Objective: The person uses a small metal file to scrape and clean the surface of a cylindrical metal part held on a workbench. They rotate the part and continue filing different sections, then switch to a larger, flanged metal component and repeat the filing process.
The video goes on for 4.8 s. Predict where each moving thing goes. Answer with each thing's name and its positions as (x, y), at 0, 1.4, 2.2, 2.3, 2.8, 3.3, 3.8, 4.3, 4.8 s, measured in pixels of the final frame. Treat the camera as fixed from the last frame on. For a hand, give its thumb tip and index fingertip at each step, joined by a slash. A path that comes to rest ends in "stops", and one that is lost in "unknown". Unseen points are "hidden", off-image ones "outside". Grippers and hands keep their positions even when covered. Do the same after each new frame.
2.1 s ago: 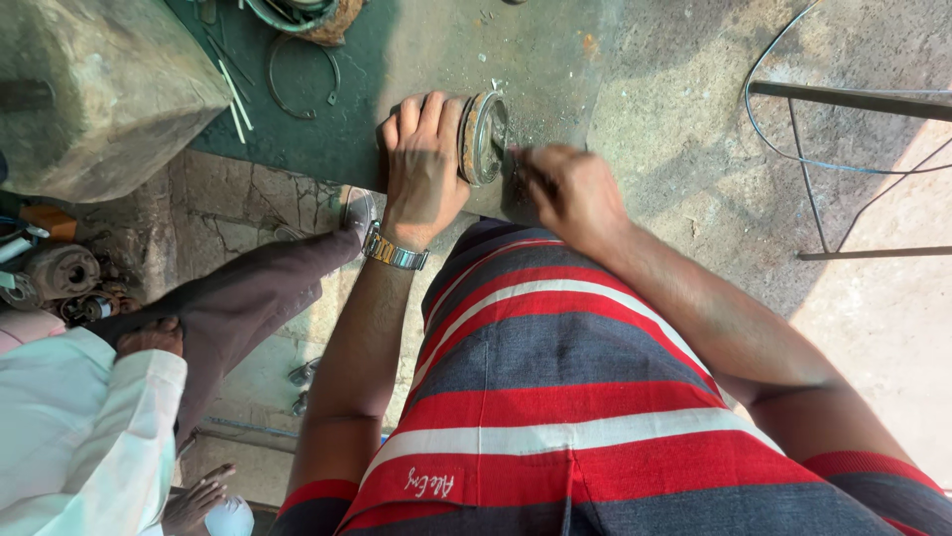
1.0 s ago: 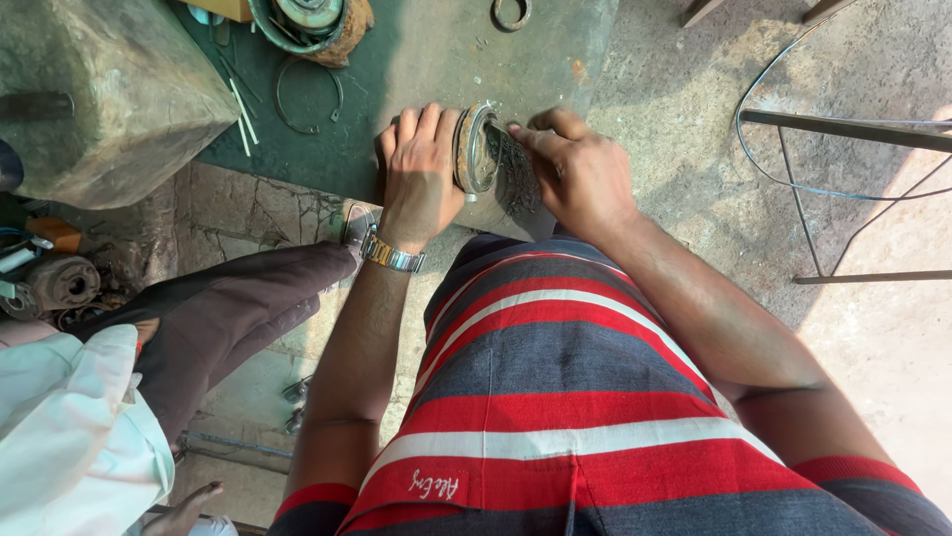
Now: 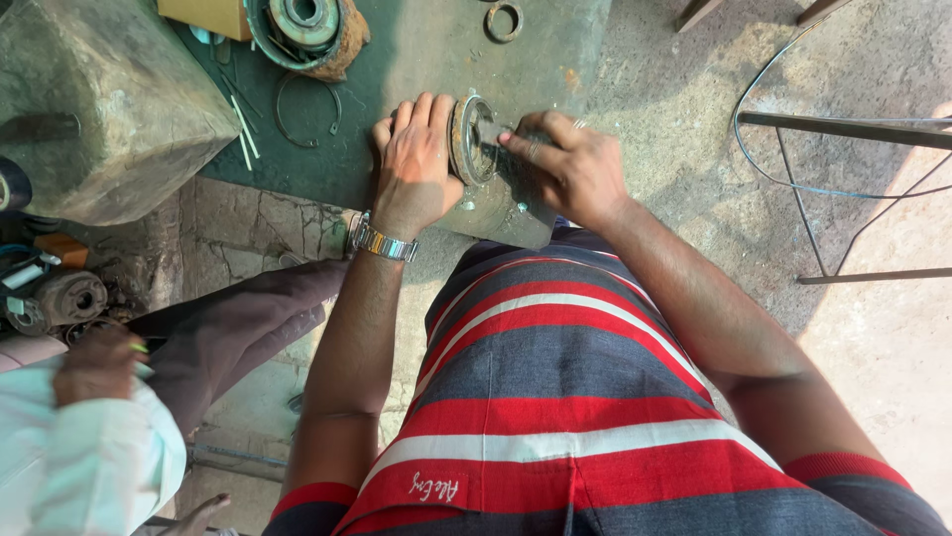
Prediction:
rusty cylindrical metal part: (472, 140) (472, 136) (471, 134) (470, 133) (470, 135) (472, 142) (472, 139) (473, 140) (506, 122)
left hand: (448, 172)/(447, 107) (449, 165)/(448, 96) (446, 166)/(446, 93) (446, 166)/(446, 92) (444, 167)/(447, 94) (445, 170)/(448, 102) (448, 172)/(448, 104) (448, 170)/(451, 105) (492, 150)/(484, 81)
right hand: (529, 159)/(496, 139) (538, 136)/(504, 114) (516, 135)/(501, 117) (514, 132)/(500, 114) (514, 136)/(502, 121) (521, 153)/(511, 142) (507, 145)/(506, 140) (507, 139)/(507, 139) (546, 165)/(520, 134)

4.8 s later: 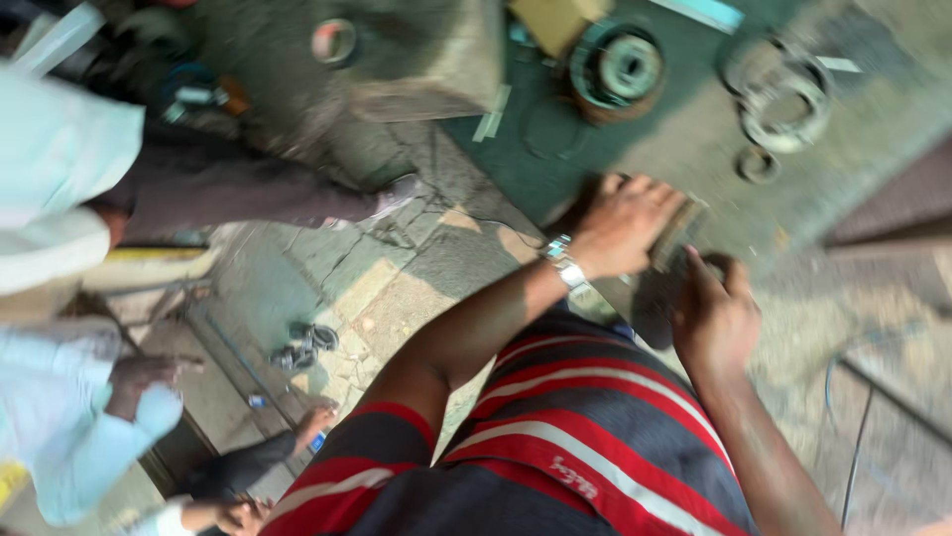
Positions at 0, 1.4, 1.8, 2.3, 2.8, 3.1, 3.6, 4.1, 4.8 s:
rusty cylindrical metal part: (677, 234) (640, 242) (642, 239) (638, 233) (639, 231) (638, 238) (647, 228) (642, 228) (640, 226)
left hand: (647, 247)/(683, 192) (616, 250)/(642, 211) (614, 246)/(649, 202) (612, 240)/(646, 191) (618, 243)/(646, 193) (610, 247)/(647, 202) (625, 236)/(656, 183) (619, 243)/(645, 195) (612, 235)/(641, 188)
right hand: (689, 288)/(685, 251) (679, 283)/(678, 259) (646, 283)/(653, 261) (645, 273)/(651, 252) (651, 269)/(650, 250) (675, 275)/(670, 258) (675, 271)/(685, 240) (664, 283)/(665, 252) (658, 277)/(659, 261)

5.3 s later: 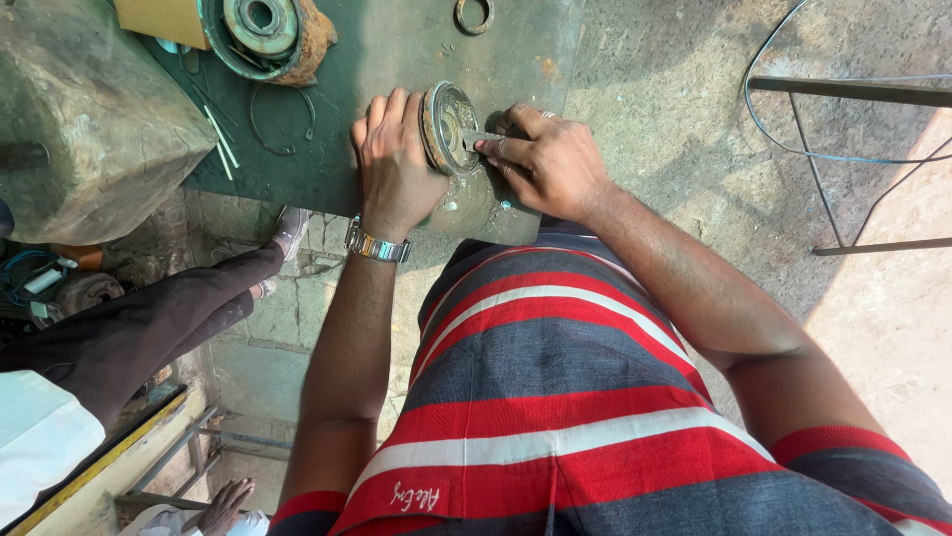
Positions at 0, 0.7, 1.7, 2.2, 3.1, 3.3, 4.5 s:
rusty cylindrical metal part: (449, 130) (455, 142) (453, 146) (454, 140) (456, 141) (457, 139) (411, 115)
small flat metal file: (478, 140) (481, 161) (475, 157) (483, 134) (479, 145) (479, 123) (435, 100)
left hand: (442, 161)/(422, 92) (449, 165)/(433, 119) (453, 174)/(431, 125) (449, 164)/(431, 117) (442, 165)/(433, 122) (450, 161)/(433, 119) (419, 140)/(397, 92)
right hand: (500, 167)/(484, 147) (496, 177)/(478, 156) (484, 173)/(474, 151) (496, 146)/(503, 135) (492, 147)/(488, 140) (492, 132)/(488, 111) (458, 155)/(432, 98)

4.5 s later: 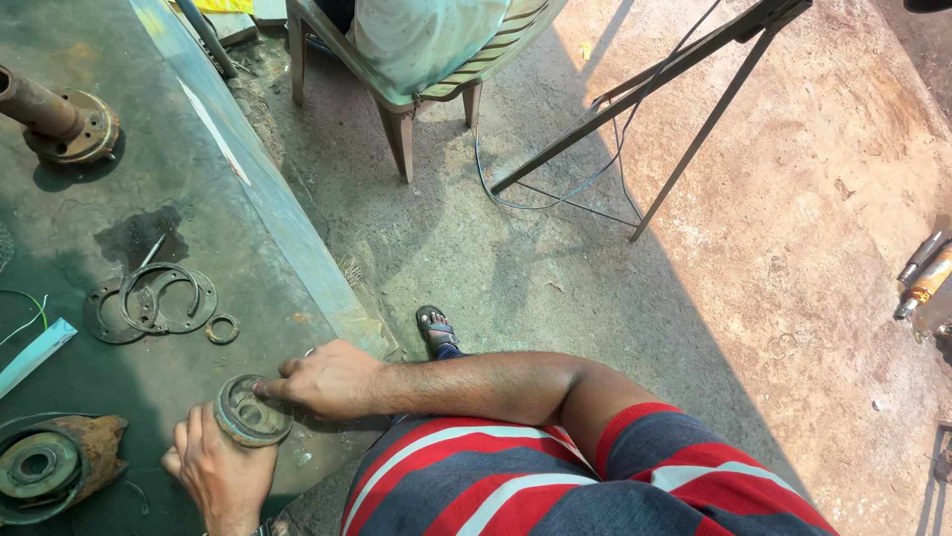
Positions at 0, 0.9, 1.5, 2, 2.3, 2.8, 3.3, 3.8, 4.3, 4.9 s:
rusty cylindrical metal part: (251, 411) (258, 408) (293, 393) stops
small flat metal file: (253, 390) (257, 386) (300, 358) (291, 362) (307, 376) (304, 373) (300, 369) (303, 381) (301, 380) (317, 383)
left hand: (272, 422)/(226, 405) (280, 419)/(236, 403) (299, 410)/(254, 382) (297, 409)/(254, 376) (292, 405)/(250, 374) (287, 407)/(248, 372) (303, 402)/(253, 376) stops
right hand: (302, 410)/(251, 390) (307, 407)/(254, 384) (333, 356)/(300, 347) (328, 364)/(291, 354) (342, 367)/(311, 367) (334, 368)/(306, 368) (328, 366)/(308, 368) (340, 378)/(306, 378) (338, 377)/(308, 379) (347, 376)/(318, 381)

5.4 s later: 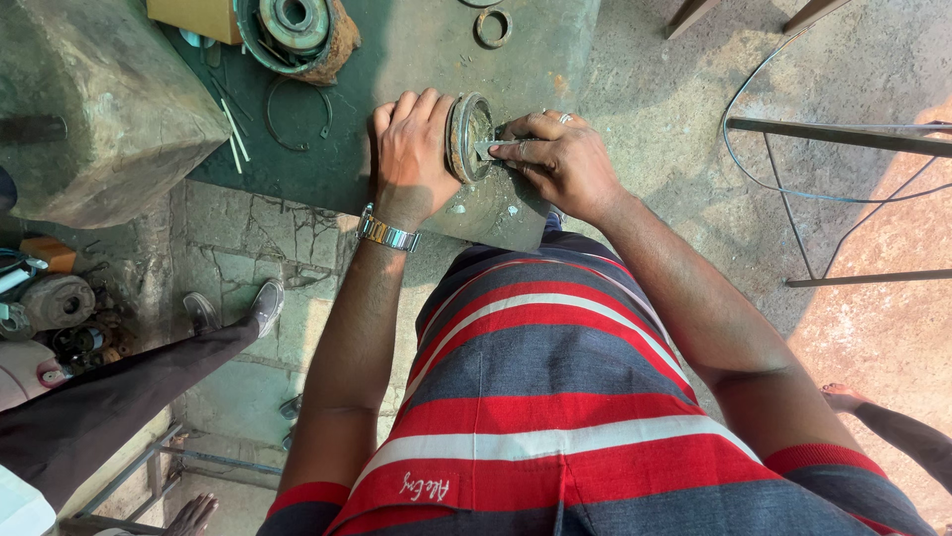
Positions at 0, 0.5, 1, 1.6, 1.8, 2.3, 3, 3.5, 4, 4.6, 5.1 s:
rusty cylindrical metal part: (470, 137) (470, 137) (471, 136) (508, 111) (513, 103) (518, 100) (497, 125) (481, 135) (477, 136) (471, 156) (468, 153)
small flat metal file: (491, 147) (489, 149) (492, 147) (524, 114) (533, 114) (536, 122) (516, 137) (501, 148) (496, 141) (498, 164) (495, 143)
left hand: (472, 158)/(455, 93) (476, 158)/(456, 97) (476, 150)/(457, 98) (500, 124)/(498, 75) (494, 117)/(497, 56) (494, 114)/(502, 51) (492, 136)/(484, 86) (479, 143)/(465, 102) (474, 145)/(462, 95) (456, 172)/(453, 120) (457, 174)/(442, 119)
right hand: (519, 171)/(494, 153) (518, 167)/(497, 150) (523, 161)/(500, 146) (542, 122)/(526, 107) (551, 124)/(540, 110) (552, 131)/(541, 114) (535, 149)/(527, 134) (522, 159)/(508, 143) (517, 151)/(498, 142) (528, 187)/(506, 158) (525, 168)/(503, 137)

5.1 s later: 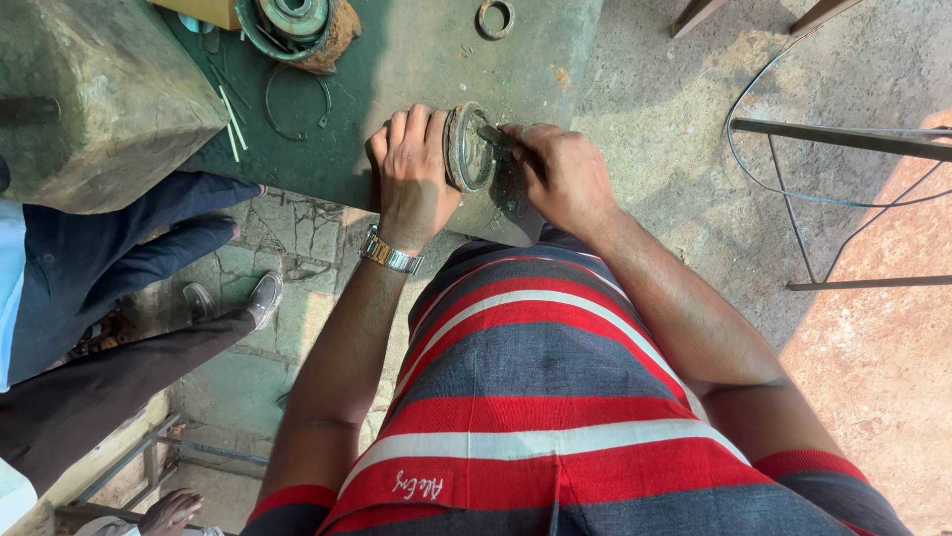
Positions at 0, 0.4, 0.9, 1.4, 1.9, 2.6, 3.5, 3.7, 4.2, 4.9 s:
small flat metal file: (495, 137) (490, 144) (488, 127) (487, 138) (486, 125) (499, 148) (495, 158) (490, 132) (487, 143) (497, 161)
left hand: (457, 168)/(443, 112) (461, 168)/(446, 115) (455, 162)/(444, 104) (454, 160)/(446, 103) (461, 159)/(450, 106) (460, 175)/(453, 114) (460, 167)/(446, 111) (462, 158)/(446, 105) (440, 175)/(447, 113) (431, 175)/(447, 110)
right hand: (526, 164)/(504, 131) (518, 154)/(503, 131) (517, 157)/(497, 124) (519, 158)/(492, 136) (520, 152)/(492, 128) (532, 171)/(509, 143) (526, 176)/(504, 157) (521, 167)/(499, 141) (532, 164)/(497, 137) (531, 185)/(505, 162)

